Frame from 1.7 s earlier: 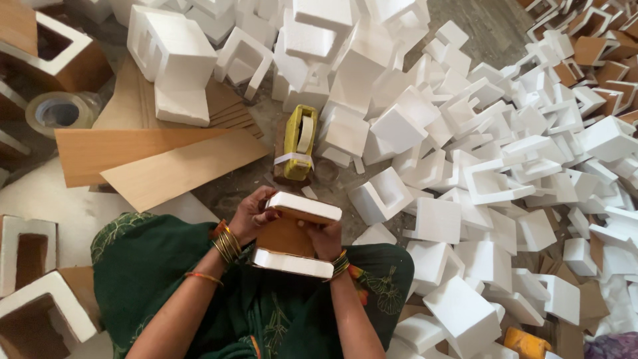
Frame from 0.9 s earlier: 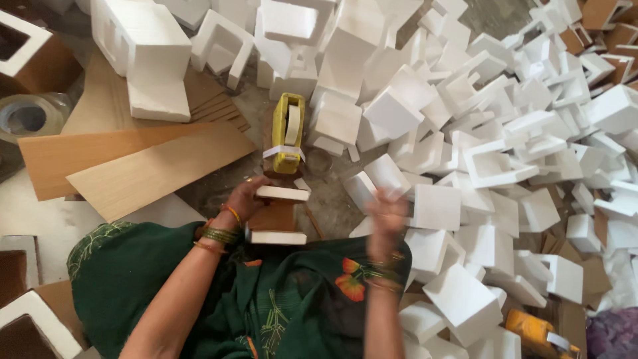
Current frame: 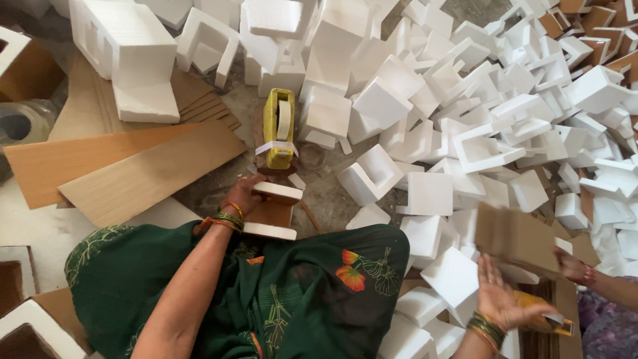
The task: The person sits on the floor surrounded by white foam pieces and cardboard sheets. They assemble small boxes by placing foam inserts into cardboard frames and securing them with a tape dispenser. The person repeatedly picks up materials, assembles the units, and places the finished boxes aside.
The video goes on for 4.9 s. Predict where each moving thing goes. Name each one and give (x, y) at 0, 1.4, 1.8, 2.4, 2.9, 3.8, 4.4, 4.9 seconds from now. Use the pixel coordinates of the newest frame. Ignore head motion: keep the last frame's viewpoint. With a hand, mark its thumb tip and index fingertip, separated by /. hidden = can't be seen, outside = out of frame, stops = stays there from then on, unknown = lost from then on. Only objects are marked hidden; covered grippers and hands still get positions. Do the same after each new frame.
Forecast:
stack of brown cardboard sheets: (518, 239) (528, 220) (315, 147) (104, 152) stops
left hand: (262, 199)/(266, 180) (267, 200)/(266, 180) (260, 195)/(262, 177) (259, 197)/(265, 179) (254, 194)/(255, 169) (276, 192)/(274, 180) (281, 203)/(274, 177) (280, 193)/(269, 174)
right hand: (557, 311)/(502, 278) (516, 233)/(510, 224) (343, 192)/(349, 166) (310, 189)/(310, 163) (284, 189)/(288, 174) (286, 172)/(284, 173) (282, 202)/(281, 201) (287, 169)/(285, 171)

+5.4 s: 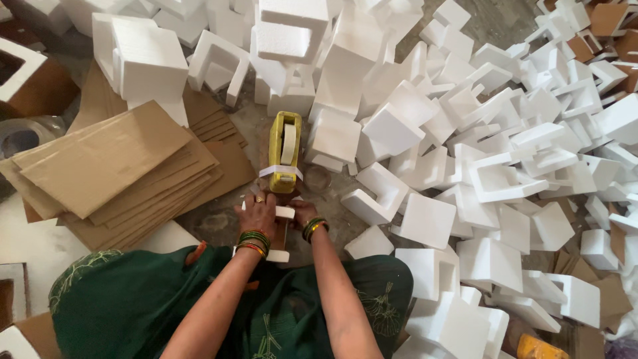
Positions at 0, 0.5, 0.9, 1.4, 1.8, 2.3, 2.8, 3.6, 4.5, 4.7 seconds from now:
cardboard-wrapped U-shaped foam piece: (271, 231) (270, 236) (287, 232) (283, 234) (283, 239) (280, 237) (283, 241) (283, 247) (290, 238) (285, 249)
left hand: (269, 220)/(270, 203) (271, 226)/(269, 206) (262, 217)/(272, 200) (258, 217)/(267, 202) (260, 225)/(270, 205) (270, 228)/(269, 204) (269, 225)/(271, 209) (278, 235)/(277, 210) (269, 233)/(263, 218) (262, 239)/(254, 215)
right hand: (287, 208)/(284, 211) (279, 222)/(276, 216) (302, 223)/(302, 217) (282, 172)/(286, 172) (274, 242)/(274, 240) (279, 232)/(277, 230) (278, 197)/(283, 197) (265, 198)/(272, 189) (302, 238)/(305, 220) (301, 233)/(299, 207)

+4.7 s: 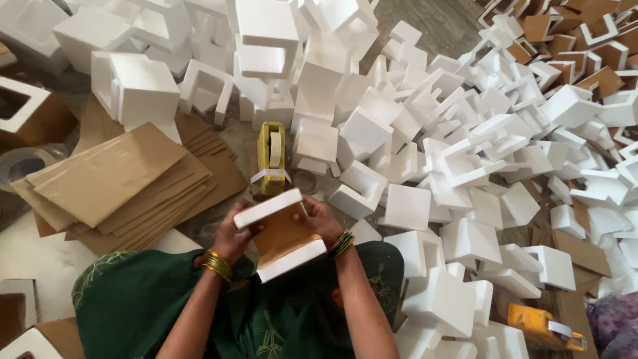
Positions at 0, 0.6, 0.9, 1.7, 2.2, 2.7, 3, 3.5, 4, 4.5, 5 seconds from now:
cardboard-wrapped U-shaped foam piece: (281, 234) (268, 225) (260, 217) (261, 214) (265, 205) (277, 233) (278, 246) (287, 266) (296, 278) (295, 302) outside
left hand: (260, 229)/(251, 207) (257, 237)/(252, 235) (247, 229)/(237, 222) (253, 229)/(250, 229) (253, 221)/(249, 218) (260, 247)/(248, 235) (263, 258)/(252, 254) (256, 262)/(264, 238) (281, 297)/(310, 301) (272, 292)/(284, 265) (105, 184)/(103, 173)
right hand: (294, 216)/(291, 195) (284, 187)/(284, 191) (274, 167)/(280, 170) (257, 273)/(259, 270) (277, 227)/(279, 221) (302, 194)/(295, 199) (277, 188)/(275, 196) (297, 186)/(288, 191) (306, 270)/(285, 222) (298, 257)/(300, 257) (297, 238)/(291, 238)

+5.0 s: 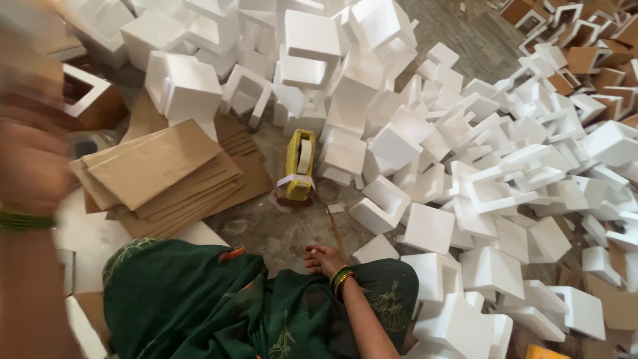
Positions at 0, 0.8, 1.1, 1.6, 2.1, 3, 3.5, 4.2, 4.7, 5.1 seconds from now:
short orange-faced cardboard sheet: (154, 164) (149, 160) (131, 116) (247, 178) (285, 224) (280, 228) (278, 235) (278, 231) stops
white U-shaped foam piece: (380, 205) (380, 205) (380, 210) (282, 229) (257, 221) (278, 240) (277, 235) stops
left hand: (145, 180)/(144, 169) (145, 183)/(127, 177) (124, 165)/(131, 165) (222, 203)/(232, 209) (263, 241)/(262, 248) (264, 233)/(261, 229) (264, 231)/(250, 226) (266, 231)/(251, 228) (266, 229)/(252, 222) (266, 230)/(256, 221)
right hand: (313, 249)/(308, 249) (369, 224)/(370, 217) (364, 221)/(373, 208) (291, 260)/(290, 247) (302, 221)/(301, 215) (287, 229)/(292, 229) (284, 227)/(297, 226) (269, 260)/(279, 240) (277, 261)/(277, 255) (272, 262)/(274, 257)

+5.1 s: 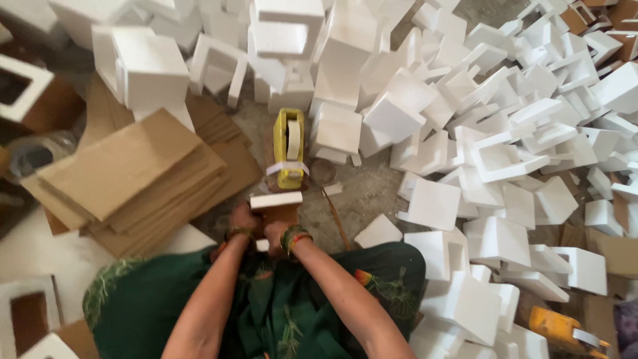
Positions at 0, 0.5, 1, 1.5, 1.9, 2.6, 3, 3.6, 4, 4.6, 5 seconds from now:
short orange-faced cardboard sheet: (278, 215) (272, 220) (265, 220) (279, 221) (282, 223) (281, 222) (284, 224) (280, 219) (280, 216) (282, 217) (277, 218)
left hand: (262, 216)/(250, 207) (262, 233)/(235, 195) (258, 227)/(230, 203) (262, 221)/(242, 220) (269, 224)/(258, 222) (266, 210)/(263, 213) (279, 226)/(276, 228) (277, 230)/(278, 228) (272, 220)/(274, 221) (279, 214)/(279, 215) (225, 190)/(226, 187)
right hand: (273, 252)/(274, 246) (272, 253)/(272, 245) (303, 233)/(316, 205) (291, 219)/(309, 198) (284, 236)/(313, 215) (286, 217)/(303, 210) (286, 219)/(303, 211) (283, 209)/(297, 190) (285, 207)/(300, 193) (290, 209)/(292, 190) (295, 209)/(293, 192)

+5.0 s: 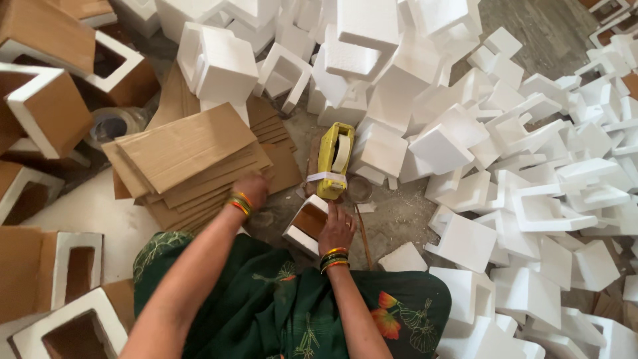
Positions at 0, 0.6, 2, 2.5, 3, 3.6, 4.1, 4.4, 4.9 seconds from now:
short orange-faced cardboard sheet: (311, 222) (314, 229) (386, 243) (370, 236) (354, 238) (337, 240) stops
white U-shaped foam piece: (312, 226) (315, 233) (358, 247) (350, 235) (342, 236) (335, 240) stops
long tan cardboard sheet: (237, 191) (230, 186) (312, 246) (324, 237) (329, 246) (368, 249) (381, 245) (373, 241) (376, 242)
left hand: (267, 186)/(268, 183) (266, 190)/(265, 184) (311, 224)/(312, 224) (284, 214)/(286, 217) (292, 225)/(286, 230) (315, 243)/(314, 229) (328, 239)/(342, 229) (318, 242)/(316, 243) (315, 242)/(315, 244)
right hand: (330, 218)/(332, 201) (329, 222)/(335, 213) (383, 247)/(391, 247) (372, 238)/(385, 241) (362, 237)/(374, 235) (347, 239)/(361, 235) (356, 240)/(359, 239) (358, 232)/(356, 231) (376, 238)/(383, 241)

